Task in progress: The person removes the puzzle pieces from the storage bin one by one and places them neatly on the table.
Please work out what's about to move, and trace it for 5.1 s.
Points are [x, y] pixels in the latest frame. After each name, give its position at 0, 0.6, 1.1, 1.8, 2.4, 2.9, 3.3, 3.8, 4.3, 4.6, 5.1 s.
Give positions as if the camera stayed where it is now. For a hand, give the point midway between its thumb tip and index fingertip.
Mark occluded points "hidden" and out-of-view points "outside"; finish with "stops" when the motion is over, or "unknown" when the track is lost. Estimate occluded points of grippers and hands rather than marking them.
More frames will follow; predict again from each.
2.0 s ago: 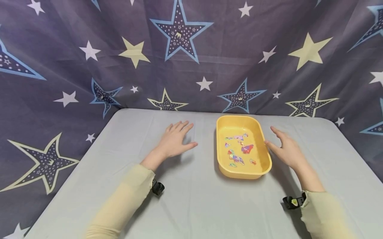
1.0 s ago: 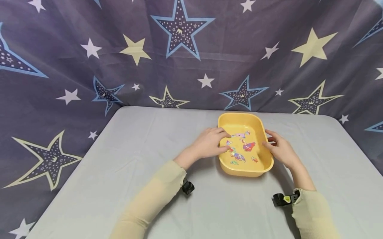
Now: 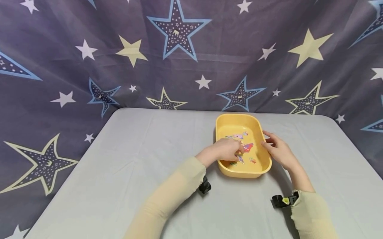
large purple puzzle piece: [240, 158] [239, 159] [240, 158] [241, 149] [225, 135] [209, 128] [205, 127] [202, 130] stops
left hand: [237, 157] [234, 159] [234, 158] [237, 149] [221, 135] [208, 128] [204, 128] [201, 131] stops

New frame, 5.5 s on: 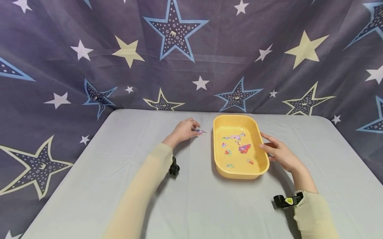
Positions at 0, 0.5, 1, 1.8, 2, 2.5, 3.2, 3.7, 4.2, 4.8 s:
small red and green puzzle piece: [227, 152] [227, 152] [227, 152] [227, 152] [228, 153] [229, 154] [232, 148] [231, 142] [222, 136] [209, 128]
left hand: [196, 130] [204, 127] [221, 133] [229, 150] [227, 153] [226, 154] [229, 150] [229, 144] [221, 137] [206, 128]

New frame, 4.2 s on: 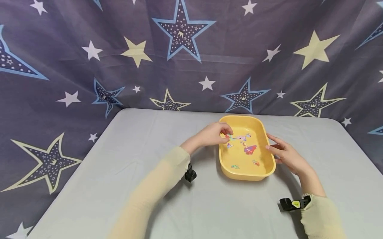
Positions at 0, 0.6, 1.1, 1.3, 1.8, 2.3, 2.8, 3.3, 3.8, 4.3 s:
small red and green puzzle piece: [228, 137] [215, 128] [205, 131] [201, 131] [192, 129] [193, 131] stops
left hand: [226, 137] [212, 128] [202, 131] [198, 131] [191, 129] [191, 131] [190, 131] [192, 129] [202, 132] [219, 145]

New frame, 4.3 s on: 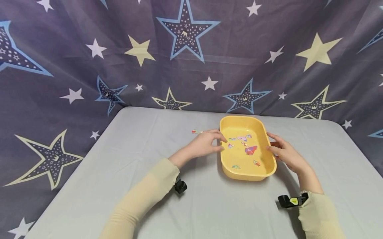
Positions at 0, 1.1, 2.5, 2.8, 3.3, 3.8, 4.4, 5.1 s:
small teal green puzzle piece: [236, 167] [236, 167] [236, 167] [236, 167] [238, 166] [243, 159] [242, 148] [223, 137]
left hand: [221, 145] [239, 159] [231, 164] [231, 166] [232, 163] [238, 159] [237, 148] [219, 136]

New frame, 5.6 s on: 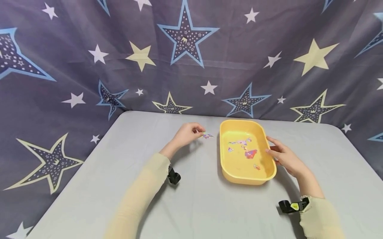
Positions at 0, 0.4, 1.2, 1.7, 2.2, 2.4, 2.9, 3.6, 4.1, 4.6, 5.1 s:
small teal green puzzle piece: [206, 133] [193, 131] [186, 134] stops
left hand: [201, 132] [189, 131] [183, 133] [184, 133] [196, 129] [203, 129] [222, 132] [245, 147] [253, 160] [252, 165] [251, 167]

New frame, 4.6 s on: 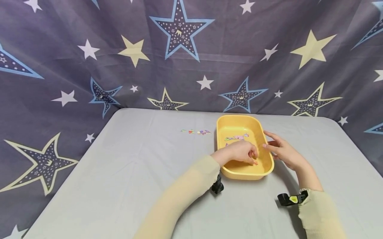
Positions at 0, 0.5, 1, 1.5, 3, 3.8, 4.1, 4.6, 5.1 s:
small orange puzzle piece: [255, 163] [255, 164] [254, 163] [253, 162] [236, 137] [215, 128] [205, 127] [191, 126] [179, 128]
left hand: [250, 161] [249, 163] [248, 161] [247, 160] [231, 138] [211, 129] [202, 127] [188, 127] [176, 127]

